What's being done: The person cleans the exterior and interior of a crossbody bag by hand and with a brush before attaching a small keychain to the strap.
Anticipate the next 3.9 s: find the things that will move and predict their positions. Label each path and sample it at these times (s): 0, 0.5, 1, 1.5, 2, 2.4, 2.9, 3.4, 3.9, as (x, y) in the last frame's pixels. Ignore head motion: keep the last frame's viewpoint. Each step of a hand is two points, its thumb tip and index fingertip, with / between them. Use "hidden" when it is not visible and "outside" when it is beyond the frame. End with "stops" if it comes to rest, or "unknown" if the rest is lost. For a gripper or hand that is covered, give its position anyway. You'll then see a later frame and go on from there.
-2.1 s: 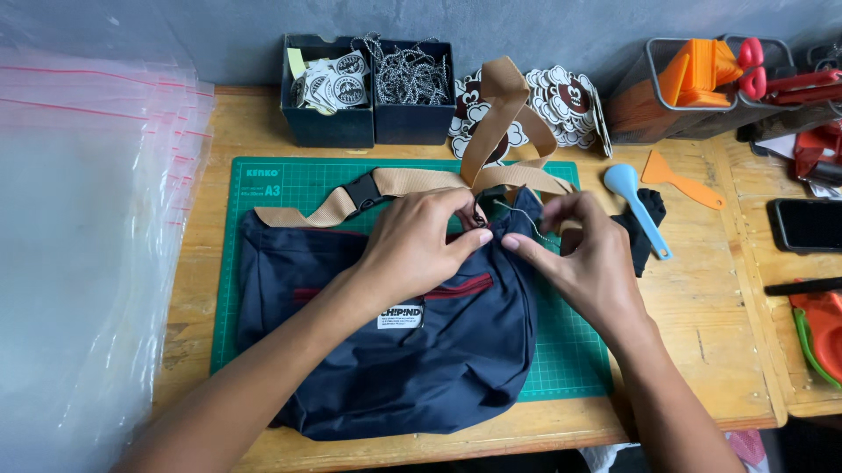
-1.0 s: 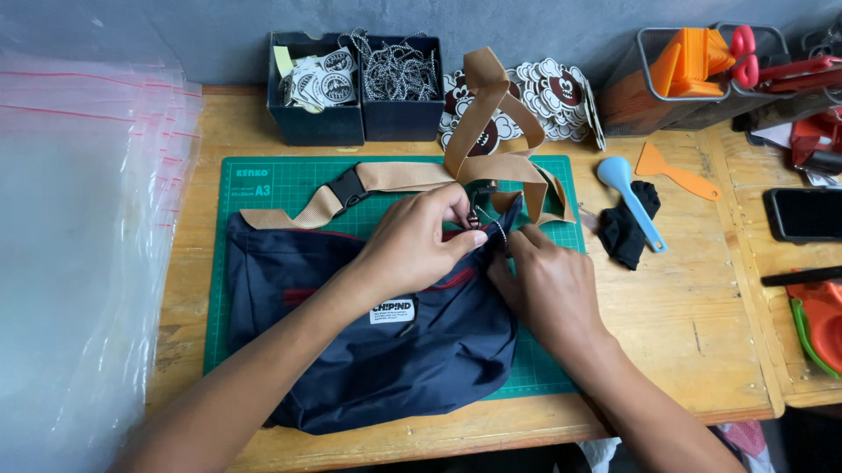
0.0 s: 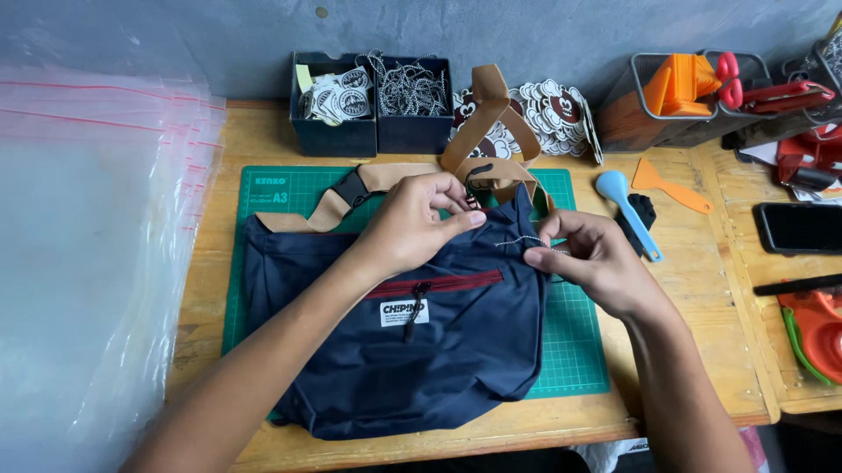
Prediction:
short silver ball chain: (522, 239) (523, 244) (521, 254) (522, 256) (489, 204) (495, 203) (491, 214) stops
left hand: (477, 226)/(471, 217) (478, 232)/(471, 217) (474, 240)/(474, 221) (480, 244)/(474, 223) (478, 246)/(475, 230) (478, 246)/(479, 227) (477, 247)/(479, 227) (477, 246)/(479, 224) (476, 227)/(484, 218)
right hand: (531, 261)/(541, 258) (501, 257)/(518, 273) (515, 267)/(537, 271) (522, 252)/(546, 271) (500, 219)/(494, 205) (509, 216)/(505, 205) (508, 221)/(499, 218) (505, 224)/(499, 219) (502, 227)/(500, 221)

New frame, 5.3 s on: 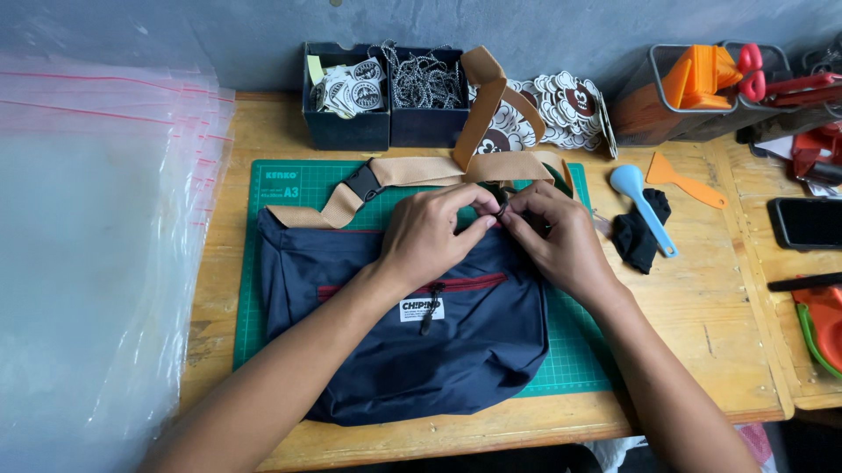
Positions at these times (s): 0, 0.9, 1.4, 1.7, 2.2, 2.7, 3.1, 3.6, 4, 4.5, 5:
short silver ball chain: (501, 212) (514, 227) (522, 237) (520, 222) (519, 211) (520, 221) (536, 222) (527, 218) (517, 207) (507, 203) (501, 196)
brown and white skull-and-crossbones tag: (608, 124) (608, 124) (608, 124) (608, 124) (608, 124) (608, 124) (608, 123) (652, 118) (561, 183) (540, 196) (534, 198)
left hand: (487, 227)/(495, 217) (506, 218)/(513, 220) (505, 231)/(514, 209) (503, 230)/(512, 222) (508, 228)/(515, 223) (519, 241)/(526, 226) (522, 233)/(529, 233) (516, 231)/(520, 228) (506, 223)/(512, 220) (501, 215)/(505, 219) (499, 210)/(504, 213)
right hand: (506, 223)/(504, 221) (511, 221)/(501, 210) (518, 216)/(517, 215) (529, 206)/(523, 198) (532, 233)/(526, 207) (524, 228)/(522, 224) (601, 169)/(608, 153) (681, 141)/(693, 121) (596, 173)/(617, 140) (572, 199)/(579, 180) (560, 205)/(566, 195)

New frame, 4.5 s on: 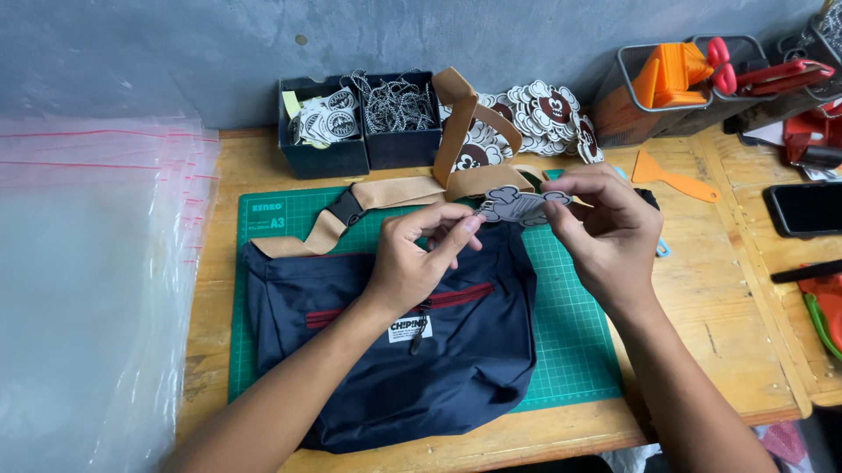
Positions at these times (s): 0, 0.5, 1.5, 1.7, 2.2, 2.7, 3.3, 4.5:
brown and white skull-and-crossbones tag: (518, 206) (511, 209) (492, 214) (490, 216) (485, 220) (505, 239) (486, 260) (499, 249)
left hand: (476, 230)/(481, 234) (473, 226)/(479, 228) (467, 218)/(474, 226) (463, 215)/(473, 225) (462, 216)/(470, 218) (476, 228)/(484, 232) (485, 235)/(493, 236) (476, 232)/(481, 239)
right hand: (546, 208)/(552, 189) (535, 215)/(539, 205) (517, 227)/(523, 226) (511, 232)/(516, 234) (504, 240)/(508, 238) (496, 234)/(497, 217) (496, 229)/(496, 230) (513, 241)/(500, 232)

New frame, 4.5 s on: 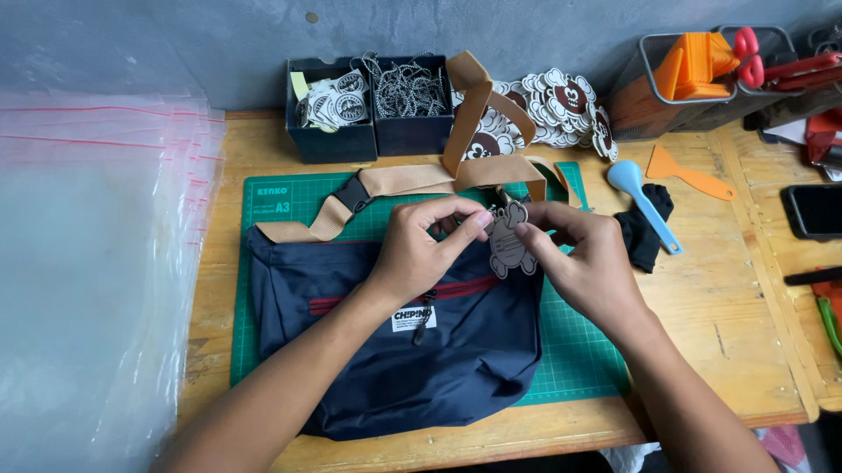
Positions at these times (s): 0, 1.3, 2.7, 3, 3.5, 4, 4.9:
brown and white skull-and-crossbones tag: (510, 240) (508, 240) (507, 219) stops
right hand: (524, 233)/(511, 224) (513, 234)/(499, 219) (493, 253)/(502, 193) (495, 251)/(501, 196) (490, 256)/(495, 197) (497, 254)/(504, 205) (496, 254)/(508, 203)

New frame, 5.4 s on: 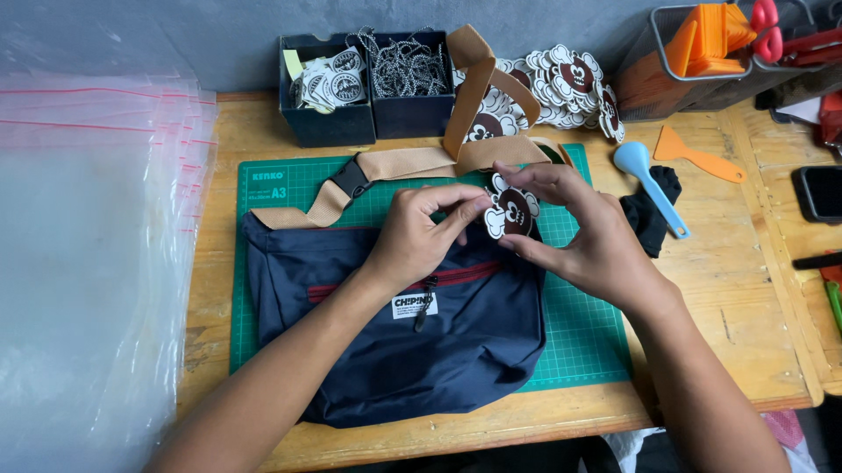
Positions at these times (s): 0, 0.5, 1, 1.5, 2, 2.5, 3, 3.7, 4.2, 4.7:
short silver ball chain: hidden hidden hidden hidden hidden hidden hidden (467, 165) (502, 200) (506, 206)
brown and white skull-and-crossbones tag: (512, 210) (509, 216) (518, 220) (513, 222) (515, 233) (522, 236) (515, 249) (495, 226) (475, 238) (477, 239)
left hand: (483, 207)/(494, 215) (486, 209)/(496, 219) (490, 215)/(501, 221) (497, 220)/(505, 229) (501, 227)/(505, 231) (502, 220)/(506, 221) (496, 220)/(497, 222) (475, 175)/(490, 178) (503, 214)/(505, 222) (506, 214)/(507, 233)
right hand: (505, 247)/(513, 184) (499, 242)/(501, 204) (510, 256)/(512, 201) (507, 226)/(502, 212) (508, 219)/(514, 223) (520, 206)/(519, 210) (506, 210)/(503, 211) (499, 224)/(501, 190) (509, 217)/(502, 191) (515, 211)/(507, 209)

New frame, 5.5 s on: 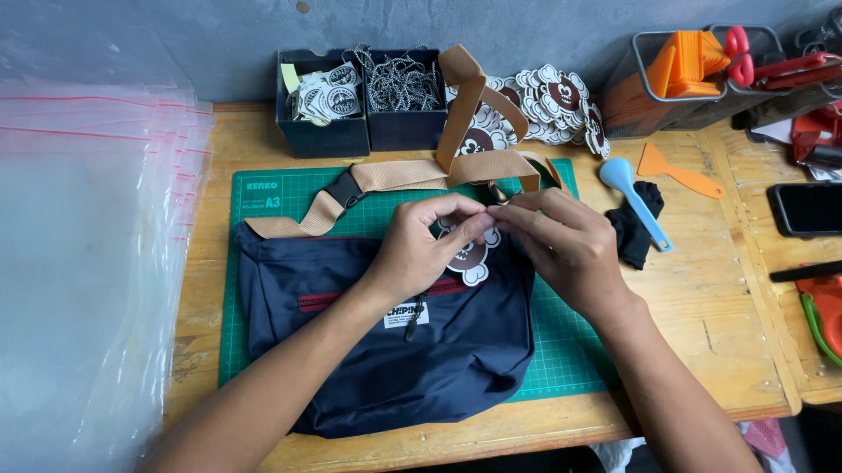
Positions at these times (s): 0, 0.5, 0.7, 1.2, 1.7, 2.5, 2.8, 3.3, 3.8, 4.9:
brown and white skull-and-crossbones tag: (468, 250) (474, 241) (470, 238) (493, 252) (499, 258) (488, 249) (491, 244) (492, 242) (481, 248) (487, 254)
left hand: (492, 225)/(496, 231) (467, 226)/(482, 195) (461, 211)/(477, 203) (488, 235)/(495, 211) (493, 223)/(500, 237) (482, 219)/(485, 213) (479, 227)/(492, 212) (479, 241)/(499, 219) (470, 217)/(473, 221) (471, 215)/(479, 206)
right hand: (503, 221)/(495, 219) (511, 210)/(507, 209) (510, 213)/(508, 211) (509, 216)/(505, 217) (523, 194)/(520, 202) (498, 215)/(496, 216) (499, 212)/(502, 214) (497, 209)/(497, 209) (487, 217)/(485, 218) (488, 216)/(491, 212)

